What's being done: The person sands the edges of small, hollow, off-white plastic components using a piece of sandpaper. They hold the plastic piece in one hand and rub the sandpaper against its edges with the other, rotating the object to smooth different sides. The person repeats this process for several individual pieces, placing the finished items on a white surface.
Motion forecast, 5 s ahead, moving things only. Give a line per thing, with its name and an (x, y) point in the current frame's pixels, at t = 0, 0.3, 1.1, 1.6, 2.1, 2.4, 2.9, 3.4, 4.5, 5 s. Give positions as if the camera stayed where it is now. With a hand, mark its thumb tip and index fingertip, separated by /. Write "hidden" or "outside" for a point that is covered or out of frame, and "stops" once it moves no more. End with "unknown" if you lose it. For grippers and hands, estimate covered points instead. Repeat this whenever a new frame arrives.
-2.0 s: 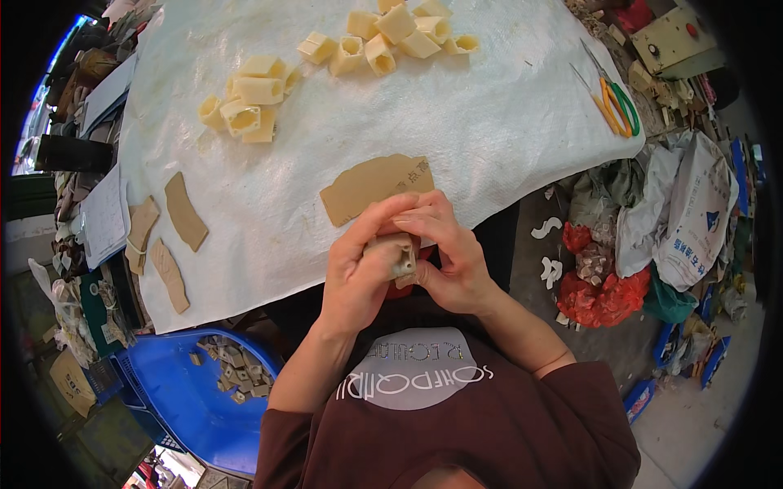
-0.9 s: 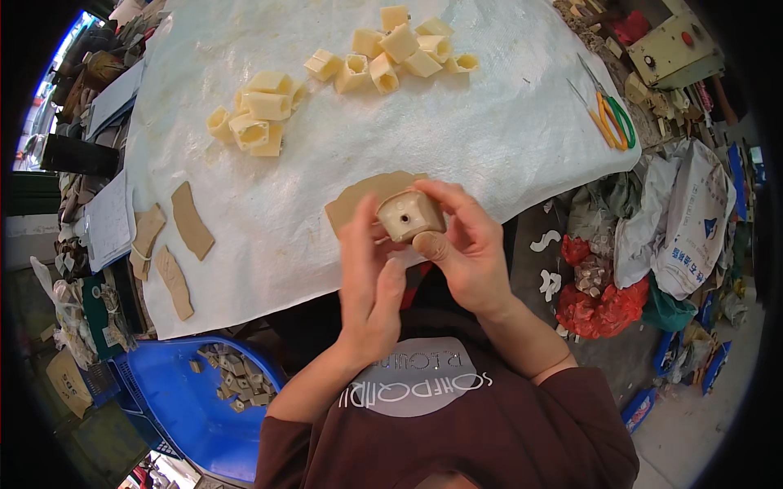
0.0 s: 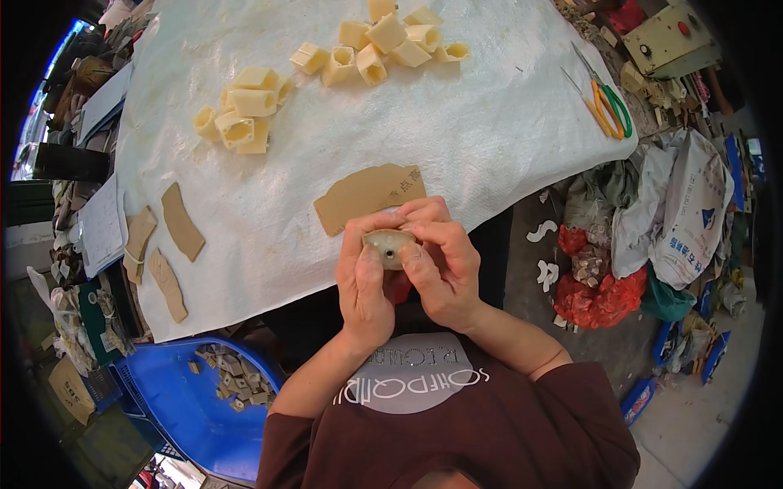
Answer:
off-white plastic heel block covered in tan material: (389, 248) (391, 252) (397, 260) (401, 258) (364, 270) (216, 353) hidden hidden hidden hidden
hollow off-white plastic heel block: (236, 130) (236, 130) (236, 130) (236, 130) (236, 130) (236, 130) (236, 130) (236, 130) (231, 144) (346, 254)
curved tan sheet: (368, 194) (368, 194) (368, 194) (368, 194) (368, 194) (368, 194) (361, 201) (357, 204) (484, 166) (406, 258)
left hand: (374, 250)/(388, 218) (390, 273)/(387, 221) (394, 271)/(403, 226) (382, 250)/(403, 218) (333, 268)/(354, 246) (213, 350)/(203, 339) (212, 345)/(193, 335) (299, 231)/(300, 197) (233, 144)/(228, 128) (356, 276)/(345, 230)
right hand: (403, 251)/(405, 234) (419, 246)/(410, 229) (412, 237)/(375, 237) (418, 236)/(373, 232) (387, 252)/(368, 227) (374, 228)/(374, 211) (375, 215)/(369, 204) (372, 219)/(373, 214) (480, 163)/(489, 144) (395, 268)/(397, 250)

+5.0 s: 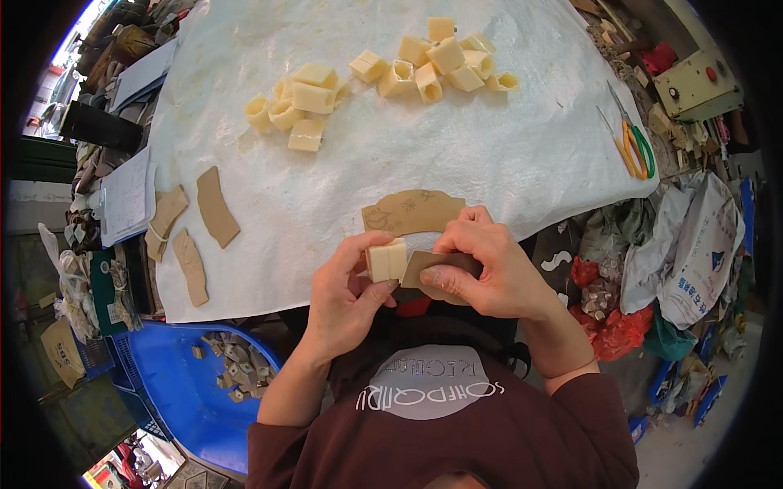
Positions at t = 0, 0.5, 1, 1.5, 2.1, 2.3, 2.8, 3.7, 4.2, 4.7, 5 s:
hollow off-white plastic heel block: (387, 260) (395, 284) (401, 288) (411, 282) (412, 271) (413, 270) (397, 246) (421, 291) (426, 272) (425, 260) (417, 265)
curved tan sheet: (437, 271) (434, 286) (434, 286) (441, 267) (440, 265) (439, 263) (422, 255) (464, 253) (459, 255) (450, 252) (443, 263)
left hand: (392, 283)/(388, 238) (398, 308)/(404, 260) (403, 311)/(411, 265) (406, 304)/(418, 258) (416, 293)/(424, 248) (415, 292)/(422, 243) (403, 264)/(398, 234) (422, 312)/(409, 298) (436, 297)/(423, 278) (451, 305)/(404, 232) (430, 290)/(405, 246)
right hand: (434, 280)/(437, 263) (426, 293)/(432, 281) (430, 293)/(436, 280) (434, 276)/(439, 257) (437, 286)/(427, 243) (435, 286)/(418, 237) (430, 321)/(435, 289) (461, 274)/(451, 267) (453, 278)/(445, 256) (446, 263)/(456, 250) (457, 262)/(457, 254)

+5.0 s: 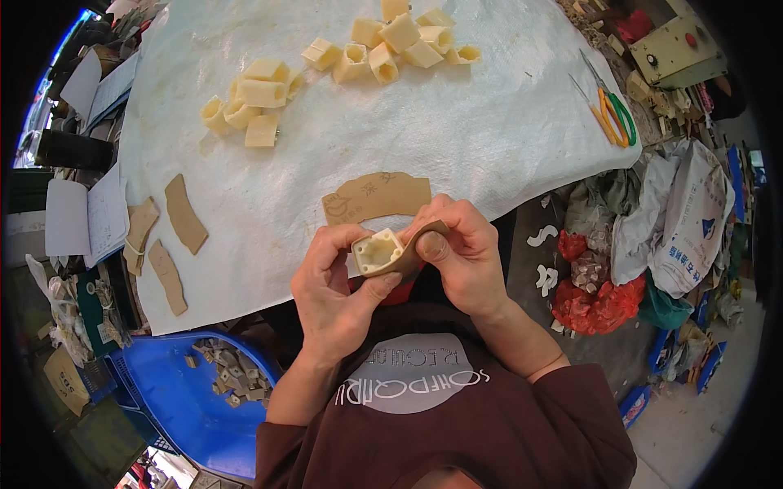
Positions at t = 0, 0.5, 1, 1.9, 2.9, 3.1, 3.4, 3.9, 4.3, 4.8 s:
hollow off-white plastic heel block: (379, 253) (391, 258) (389, 248) (388, 248) (386, 249) (385, 243) (389, 244) (387, 235) (364, 225) (390, 245)
curved tan sheet: (415, 248) (419, 248) (401, 253) (389, 251) (386, 252) (385, 245) (388, 246) (386, 236) (363, 227) (388, 246)
left hand: (399, 278)/(368, 235) (403, 280)/(382, 230) (417, 270)/(382, 219) (406, 266)/(382, 227) (415, 255)/(374, 232) (412, 249)/(374, 229) (416, 247)/(379, 233) (410, 241)/(373, 228) (388, 244)/(352, 204) (402, 277)/(376, 216)
right hand: (421, 246)/(422, 238) (414, 244)/(420, 239) (417, 253)/(424, 242) (408, 252)/(418, 250) (424, 222)/(404, 195) (415, 237)/(391, 217) (409, 237)/(390, 216) (389, 262)/(384, 204) (410, 258)/(403, 202) (415, 252)/(404, 218)

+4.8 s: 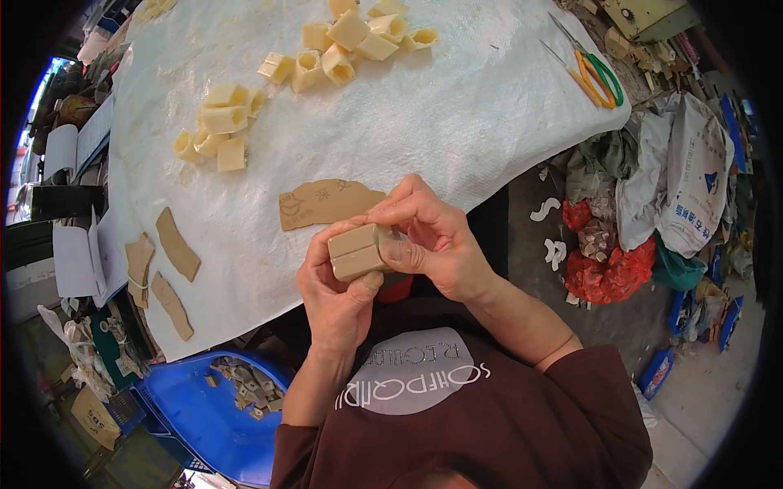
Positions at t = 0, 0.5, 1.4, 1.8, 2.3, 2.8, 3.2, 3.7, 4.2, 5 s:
hollow off-white plastic heel block: (362, 251) (376, 267) (367, 258) (363, 265) (368, 257) (369, 260) (352, 234) (368, 228) (365, 240) (391, 283)
curved tan sheet: (361, 252) (376, 275) (367, 259) (363, 268) (369, 258) (369, 264) (352, 234) (368, 224) (364, 235) (390, 277)
left hand: (378, 281)/(348, 222) (372, 306)/(359, 196) (367, 280)/(383, 227) (337, 260)/(372, 219) (327, 244)/(361, 195) (316, 237)/(358, 191) (347, 255)/(313, 189) (362, 251)/(358, 197) (335, 242)/(363, 202) (382, 296)/(397, 255)
right hand: (387, 255)/(372, 221) (397, 283)/(355, 224) (384, 267)/(354, 244) (384, 278)/(362, 244) (379, 277)/(362, 234) (374, 286)/(359, 248) (382, 256)/(358, 213) (383, 247)/(370, 213) (387, 245)/(369, 221) (391, 236)/(375, 246)

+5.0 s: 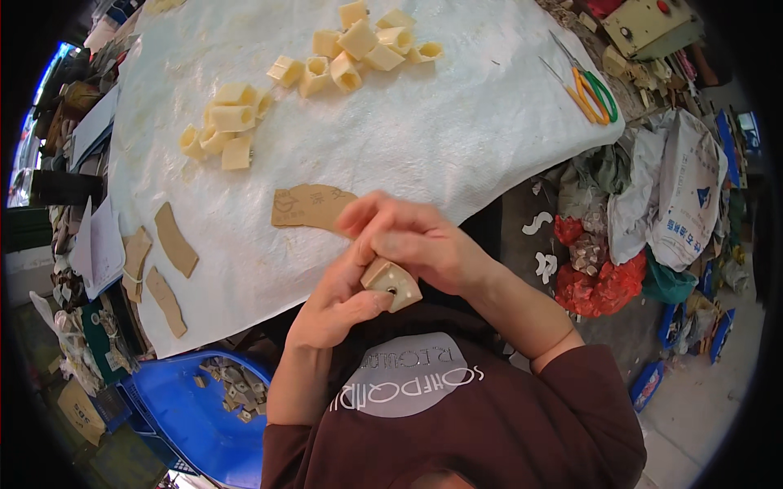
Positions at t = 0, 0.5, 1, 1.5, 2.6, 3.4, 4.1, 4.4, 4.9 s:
hollow off-white plastic heel block: (391, 285) (394, 278) (381, 260) (377, 261) hidden hidden hidden hidden hidden
curved tan sheet: (390, 279) (392, 272) (378, 255) (377, 258) hidden hidden hidden hidden hidden
hollow off-white plastic heel block: (236, 153) (236, 153) (236, 153) (236, 153) (236, 153) (236, 153) (230, 168) (226, 160) (201, 216)
curved tan sheet: (318, 207) (318, 207) (318, 207) (318, 207) (324, 214) (466, 108) (455, 168) (456, 159) (450, 174)
left hand: (382, 297)/(397, 259) (378, 262)/(402, 248) (370, 251)/(389, 231) (353, 246)/(379, 221) (224, 392)/(212, 393) (310, 229)/(305, 207) (246, 168)/(228, 154) (228, 168)/(211, 154) (212, 231)/(178, 187)
right hand: (394, 239)/(378, 249) (385, 244)/(371, 261) (391, 243)/(358, 239) (390, 246)/(352, 227) (343, 221)/(334, 210) (450, 130)/(462, 112) (451, 168)/(463, 152) (452, 144)/(448, 134) (446, 159)/(440, 151)

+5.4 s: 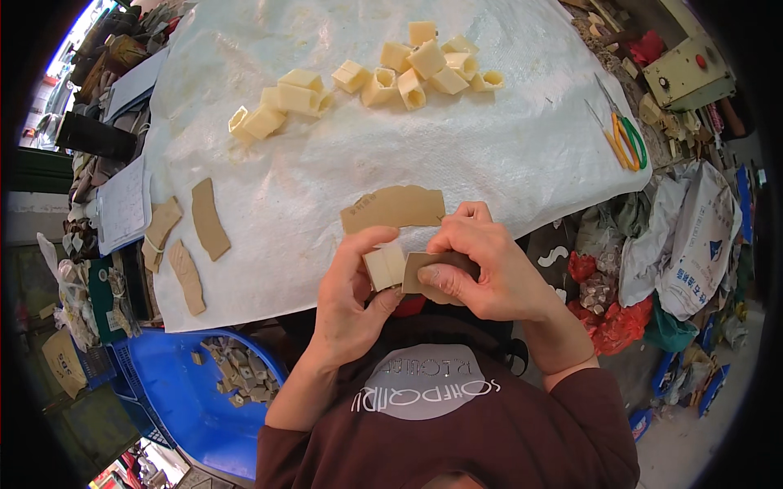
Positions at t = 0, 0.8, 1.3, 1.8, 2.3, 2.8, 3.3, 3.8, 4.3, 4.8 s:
hollow off-white plastic heel block: (385, 265) (391, 279) (396, 279) (403, 276) (395, 259) (401, 268) (414, 286) (418, 268) (417, 253) (418, 275)
curved tan sheet: (437, 270) (431, 278) (436, 265) (437, 266) (429, 253) (464, 253) (466, 250) (461, 254) (453, 246) (454, 258)
left hand: (400, 290)/(385, 229) (398, 305)/(402, 254) (395, 302)/(401, 252) (417, 296)/(412, 251) (407, 281)/(400, 236) (408, 288)/(399, 257) (415, 310)/(406, 289) (427, 301)/(410, 282) (446, 287)/(402, 235) (431, 298)/(415, 256)
right hand: (429, 279)/(434, 267) (419, 286)/(427, 273) (423, 271)/(431, 258) (428, 278)/(426, 253) (421, 288)/(422, 230) (442, 282)/(430, 248) (438, 268)/(433, 260) (436, 273)/(446, 259) (434, 256)/(450, 242) (452, 266)/(451, 260)

